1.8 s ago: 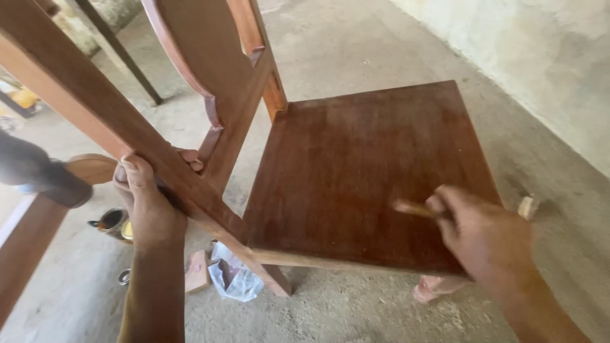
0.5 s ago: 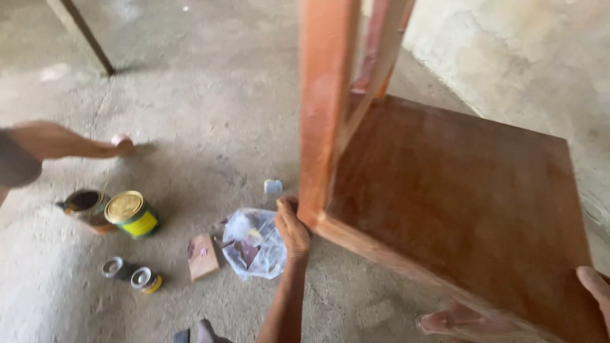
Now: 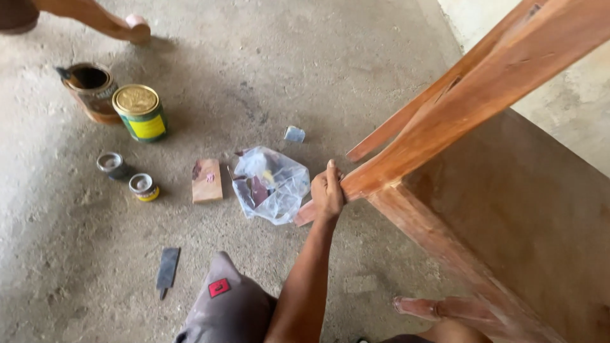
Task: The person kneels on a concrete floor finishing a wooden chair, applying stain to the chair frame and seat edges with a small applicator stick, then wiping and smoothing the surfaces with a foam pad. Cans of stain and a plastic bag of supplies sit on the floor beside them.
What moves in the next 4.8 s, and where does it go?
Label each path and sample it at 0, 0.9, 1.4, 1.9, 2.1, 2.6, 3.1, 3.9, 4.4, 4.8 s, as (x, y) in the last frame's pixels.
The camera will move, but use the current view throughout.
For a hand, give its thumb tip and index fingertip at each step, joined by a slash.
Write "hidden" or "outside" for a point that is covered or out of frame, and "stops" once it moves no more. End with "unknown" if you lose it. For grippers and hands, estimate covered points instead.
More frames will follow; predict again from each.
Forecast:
small wooden applicator stick: hidden (479, 180) (571, 175) (550, 181) (557, 179) (562, 182) (477, 186) (447, 175) (445, 177) (462, 170)
left hand: (330, 162)/(337, 184) (330, 169)/(339, 184) (332, 170)/(342, 180) (333, 172)/(349, 174) (333, 170)/(346, 178) (334, 169)/(344, 183) (334, 172)/(343, 186) (336, 172)/(347, 188) stops

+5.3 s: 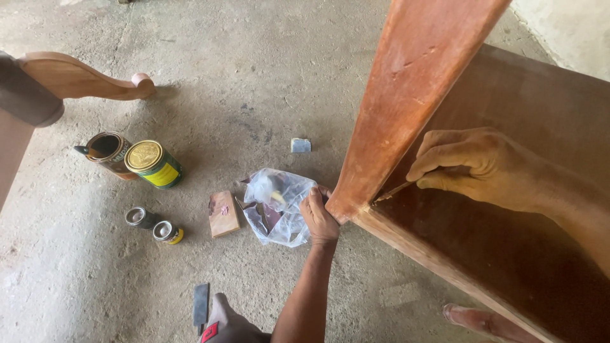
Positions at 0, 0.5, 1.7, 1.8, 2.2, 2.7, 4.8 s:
left hand: (312, 187)/(330, 201) (312, 187)/(330, 202) (312, 187)/(330, 200) (312, 187)/(330, 200) (313, 187)/(331, 201) (314, 188)/(331, 203) (222, 218)/(204, 222)
right hand: (425, 187)/(412, 181) (419, 191)/(407, 187) (419, 185)/(402, 179) (417, 187)/(401, 181) (412, 195)/(400, 188) (442, 190)/(405, 182) unknown

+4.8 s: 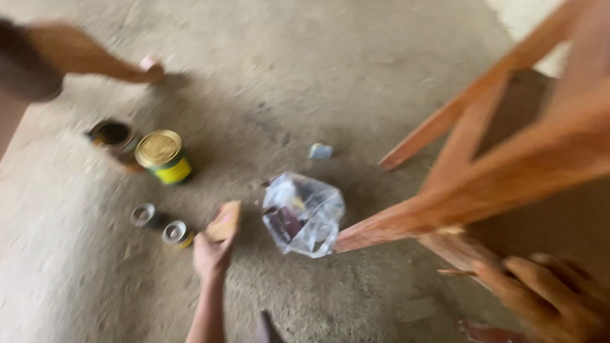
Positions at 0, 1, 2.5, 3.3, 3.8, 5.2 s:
small wooden applicator stick: hidden (530, 268) (548, 204) (485, 196) (486, 193) (490, 199)
wooden block with putty on it: (224, 222) outside outside outside outside outside
left hand: (236, 230)/(214, 233) outside/(483, 253) outside/(452, 299) outside/(480, 314) outside/(483, 312) (487, 329)/(481, 310)

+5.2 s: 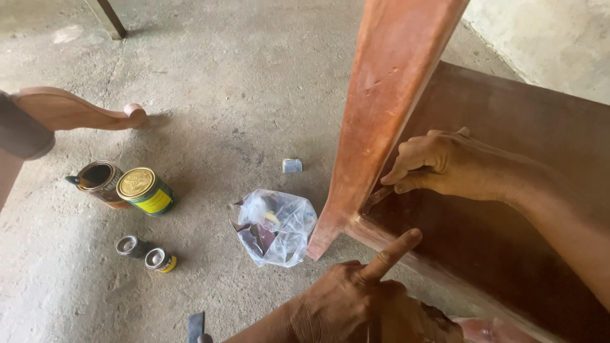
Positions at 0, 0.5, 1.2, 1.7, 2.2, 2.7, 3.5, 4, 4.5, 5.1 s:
small wooden applicator stick: (391, 189) (411, 177) (465, 198) (442, 264) (429, 268) (417, 243) (402, 185) (396, 185) (396, 198) (392, 199)
wooden block with putty on it: (427, 323) (422, 324) (399, 301) (399, 283) (398, 286) (406, 291) (424, 321) (429, 324) (425, 320) (427, 319)
left hand: (391, 308)/(392, 292) (402, 329)/(389, 290) outside/(359, 253) (383, 340)/(351, 236) (387, 341)/(353, 240) outside/(364, 246) outside/(396, 284) (399, 333)/(397, 285) (395, 328)/(390, 279) (387, 310)/(393, 285)
right hand: (399, 190)/(381, 187) (418, 183)/(398, 178) (478, 187)/(468, 183) (459, 271)/(472, 268) (446, 277)/(468, 275) (444, 253)/(434, 252) (409, 193)/(392, 188) (409, 191)/(386, 187) (409, 202)/(393, 199) (408, 203)/(385, 197)

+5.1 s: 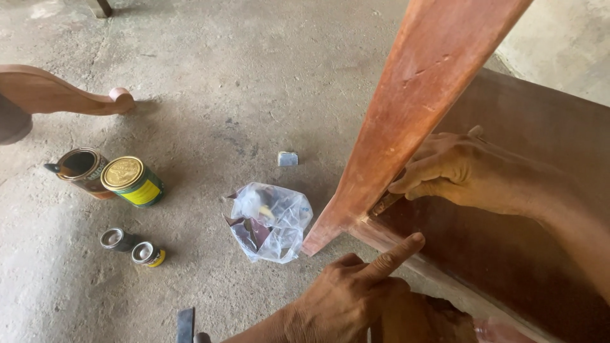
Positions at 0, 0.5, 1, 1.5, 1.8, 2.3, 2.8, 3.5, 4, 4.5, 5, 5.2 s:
small wooden applicator stick: (394, 197) (398, 186) (449, 142) (417, 205) (433, 205) (418, 220) (417, 227) (418, 230) (391, 226) (400, 238) (421, 211) (418, 208)
wooden block with putty on it: (429, 321) (432, 321) (430, 324) (422, 331) (414, 334) (408, 333) (380, 326) (362, 296) stops
left hand: (388, 312)/(394, 285) (390, 309)/(399, 288) (388, 305)/(394, 286) outside/(395, 295) outside/(394, 295) outside/(385, 301) outside/(363, 281) (345, 322)/(337, 263) (343, 326)/(338, 266) (345, 325)/(336, 268) (346, 317)/(339, 268) (348, 316)/(339, 267)
right hand: (410, 202)/(387, 195) (413, 190)/(395, 186) (466, 158)/(440, 149) (434, 215)/(425, 206) (445, 214)/(438, 199) (434, 236)/(423, 217) (422, 242)/(422, 218) (415, 245)/(420, 222) (407, 252)/(407, 231) (424, 271)/(410, 249) (429, 222)/(428, 207) (424, 219)/(425, 204)

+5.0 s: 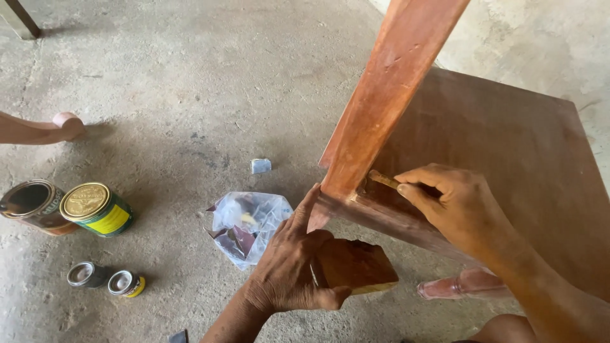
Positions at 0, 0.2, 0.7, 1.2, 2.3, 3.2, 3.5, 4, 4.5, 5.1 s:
small wooden applicator stick: (395, 184) (392, 182) (385, 193) (389, 180) (388, 183) (386, 178) (387, 181) (392, 189) (374, 211) (385, 197)
wooden block with putty on it: (355, 267) (355, 266) (354, 264) (354, 263) (353, 264) (352, 264) (351, 263) (350, 264) (350, 264) (339, 274)
left hand: (345, 287)/(329, 249) (346, 286)/(329, 248) (346, 285)/(333, 249) (343, 285)/(331, 247) (341, 283)/(330, 251) (341, 282)/(331, 249) (342, 284)/(330, 249) (339, 282)/(329, 249) (338, 284)/(325, 249) (329, 295)/(316, 252)
right hand: (402, 191)/(399, 180) (398, 189)/(397, 177) (397, 205)/(397, 192) (397, 191)/(398, 179) (396, 192)/(396, 183) (396, 190)/(395, 178) (396, 192)/(397, 182) (402, 199)/(398, 188) (392, 219)/(388, 204) (396, 207)/(393, 193)

